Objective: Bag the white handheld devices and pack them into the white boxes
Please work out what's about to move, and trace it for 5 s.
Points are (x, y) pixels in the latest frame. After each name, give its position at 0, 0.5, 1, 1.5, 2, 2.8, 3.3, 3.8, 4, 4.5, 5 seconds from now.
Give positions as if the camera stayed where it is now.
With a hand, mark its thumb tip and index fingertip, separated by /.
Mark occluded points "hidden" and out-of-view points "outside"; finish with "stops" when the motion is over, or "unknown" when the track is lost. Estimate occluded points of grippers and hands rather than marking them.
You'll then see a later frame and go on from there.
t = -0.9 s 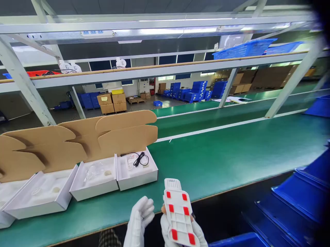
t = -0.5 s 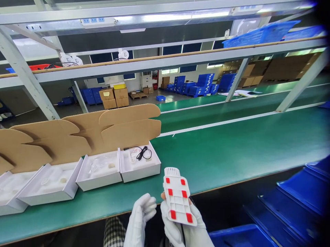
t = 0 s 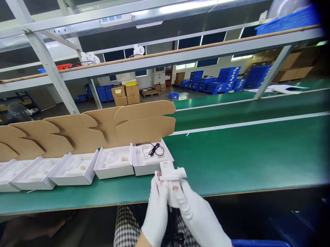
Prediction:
white handheld device with black cord: (171, 182) (159, 186) (166, 187) (149, 188) (144, 189) (142, 180) (144, 173) (142, 179) (137, 180) (137, 190) (130, 189)
clear plastic bag: (113, 158) (113, 158) (113, 158) (115, 157) (130, 168) (138, 159) (144, 165) (142, 181) (138, 184) (138, 194) (137, 200)
left hand: (165, 181)/(163, 172) (151, 180)/(169, 177) (132, 173)/(138, 170) (114, 153)/(114, 154) (133, 166)/(132, 167) (127, 186)/(131, 181) (131, 188)/(133, 192) (137, 213)/(136, 218) (124, 184)/(129, 174) (135, 182)/(143, 175) (128, 184)/(133, 172)
right hand: (177, 183)/(171, 182) (169, 196)/(170, 184) (174, 189)/(157, 184) (153, 195)/(143, 184) (148, 198)/(146, 180) (150, 177)/(139, 192) (149, 180)/(139, 183) (143, 190)/(147, 167) (134, 194)/(144, 171) (150, 188)/(149, 182) (156, 190)/(154, 170)

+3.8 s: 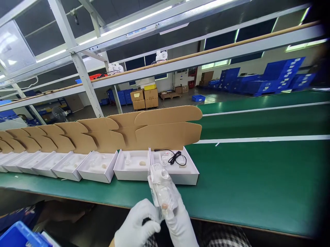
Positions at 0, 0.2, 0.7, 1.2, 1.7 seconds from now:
white handheld device with black cord: (162, 187) (156, 186) (156, 197) (149, 194) (134, 159)
clear plastic bag: (162, 189) (157, 190) (157, 201) (155, 208) (133, 160)
left hand: (157, 222)/(156, 227) (144, 188)/(149, 179) (155, 189)/(163, 183) (148, 189)/(152, 177) (120, 177)/(142, 178)
right hand: (164, 198)/(167, 175) (153, 201)/(164, 178) (171, 198)/(170, 191) (179, 202)/(175, 179) (131, 155)/(133, 138)

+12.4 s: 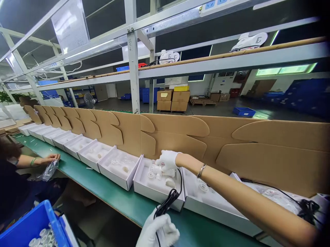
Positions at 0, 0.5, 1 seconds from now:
white handheld device with black cord: (161, 169) (163, 175) (166, 177)
clear plastic bag: (160, 169) (162, 174) (165, 178)
left hand: (167, 214)/(165, 216) (155, 179)/(153, 174) (171, 164)/(169, 164)
right hand: (156, 159)/(158, 159) (163, 180)/(157, 170) (160, 170)/(161, 168)

